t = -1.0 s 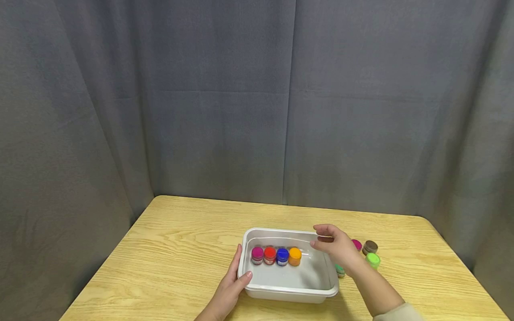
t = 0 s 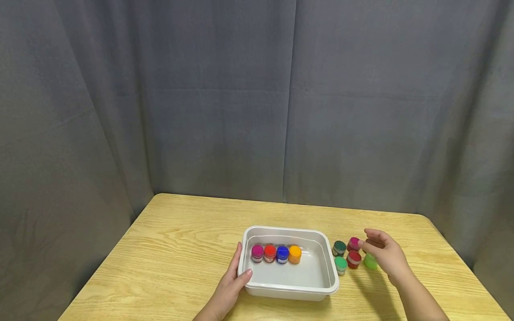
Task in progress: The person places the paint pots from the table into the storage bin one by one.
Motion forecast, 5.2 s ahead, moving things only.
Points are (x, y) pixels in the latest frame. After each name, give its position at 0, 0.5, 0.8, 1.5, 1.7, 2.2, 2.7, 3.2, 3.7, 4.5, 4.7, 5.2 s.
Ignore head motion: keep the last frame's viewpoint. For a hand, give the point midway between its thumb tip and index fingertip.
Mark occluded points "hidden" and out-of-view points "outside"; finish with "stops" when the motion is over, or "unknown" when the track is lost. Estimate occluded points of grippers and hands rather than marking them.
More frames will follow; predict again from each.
lime green paint pot: (370, 261) (370, 261) (370, 261) (373, 259) (373, 259) (374, 251) (363, 243) (344, 238) (319, 238) (275, 251) (270, 253) (261, 258)
right hand: (356, 231) (365, 239) (366, 243) (365, 248) (365, 248) (366, 241) (355, 233) (337, 230) (314, 232) (273, 244) (267, 247) (259, 253)

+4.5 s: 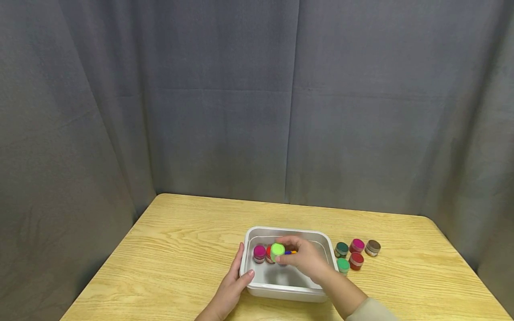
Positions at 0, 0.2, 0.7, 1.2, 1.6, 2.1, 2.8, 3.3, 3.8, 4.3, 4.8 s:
lime green paint pot: (277, 251) (272, 253) (263, 259) (261, 260) (259, 262) stops
right hand: (275, 245) (269, 247) (261, 253) (258, 256) (258, 258) (258, 256) (280, 242) (311, 233) (341, 233) (351, 243) (349, 249)

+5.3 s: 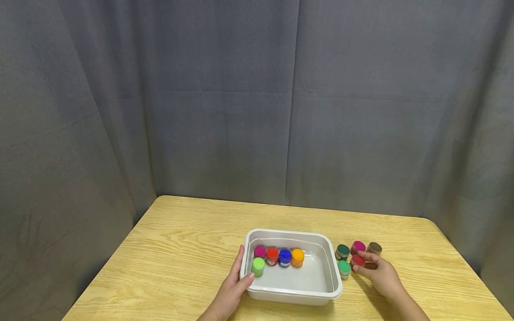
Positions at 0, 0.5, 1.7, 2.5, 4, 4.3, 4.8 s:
dark red paint pot: (358, 263) (360, 257) (332, 241) (288, 251) (272, 264) stops
right hand: (350, 253) (352, 249) (326, 234) (285, 244) (270, 261) (271, 262) (273, 253)

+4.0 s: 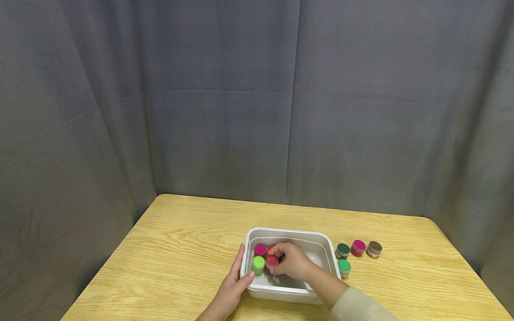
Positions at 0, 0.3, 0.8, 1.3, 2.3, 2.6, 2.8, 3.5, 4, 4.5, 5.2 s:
mint green paint pot: (344, 268) (344, 268) (344, 268) (344, 268) (344, 268) (344, 268) (344, 268) (344, 268) (345, 267) (349, 258) (335, 241)
right hand: (270, 260) (271, 260) (273, 252) (293, 238) (338, 239) (341, 248) (340, 252) (336, 258) (337, 258) (341, 250) (328, 234)

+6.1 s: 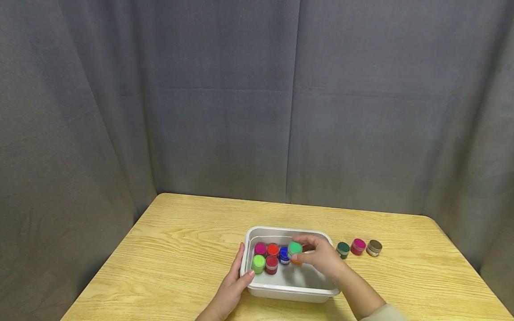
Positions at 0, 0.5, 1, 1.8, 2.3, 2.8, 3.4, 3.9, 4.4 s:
mint green paint pot: (295, 251) (289, 260) (287, 263) stops
right hand: (291, 244) (286, 254) (284, 258) (283, 258) (287, 250) (309, 235) (346, 227) (368, 229) (369, 232)

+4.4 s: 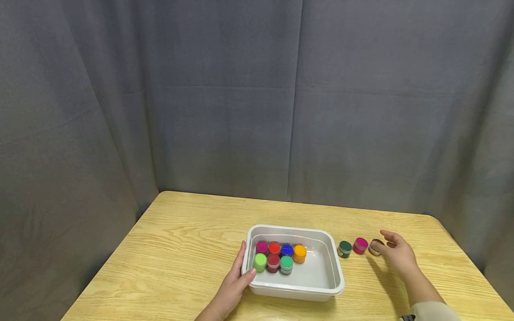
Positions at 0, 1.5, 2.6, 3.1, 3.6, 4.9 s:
brown paint pot: (376, 247) (377, 247) (355, 232) (329, 238) (307, 243) (299, 261)
right hand: (371, 231) (370, 235) (348, 223) (323, 228) (302, 237) (294, 256)

